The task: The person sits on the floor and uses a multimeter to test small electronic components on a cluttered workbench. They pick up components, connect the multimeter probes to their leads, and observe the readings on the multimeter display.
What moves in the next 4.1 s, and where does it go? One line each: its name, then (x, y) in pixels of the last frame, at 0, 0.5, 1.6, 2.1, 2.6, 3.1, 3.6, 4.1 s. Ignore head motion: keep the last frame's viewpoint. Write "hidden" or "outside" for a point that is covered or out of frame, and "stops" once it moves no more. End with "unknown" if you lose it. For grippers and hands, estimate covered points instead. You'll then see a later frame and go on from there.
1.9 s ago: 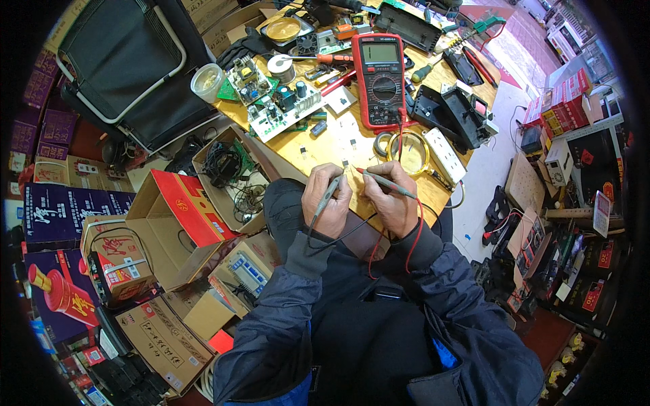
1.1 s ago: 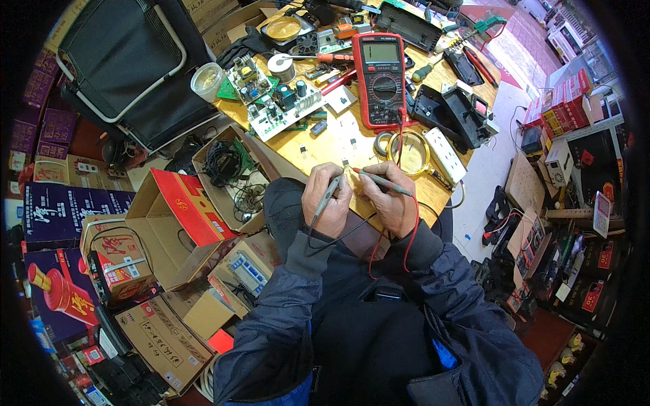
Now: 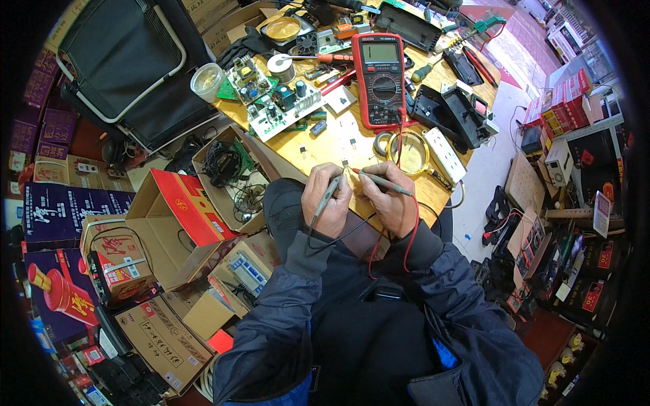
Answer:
grey multimeter probe with black lead: (326, 197) (326, 196) (324, 197) (324, 197) (324, 196) (316, 196) (317, 196) (311, 193)

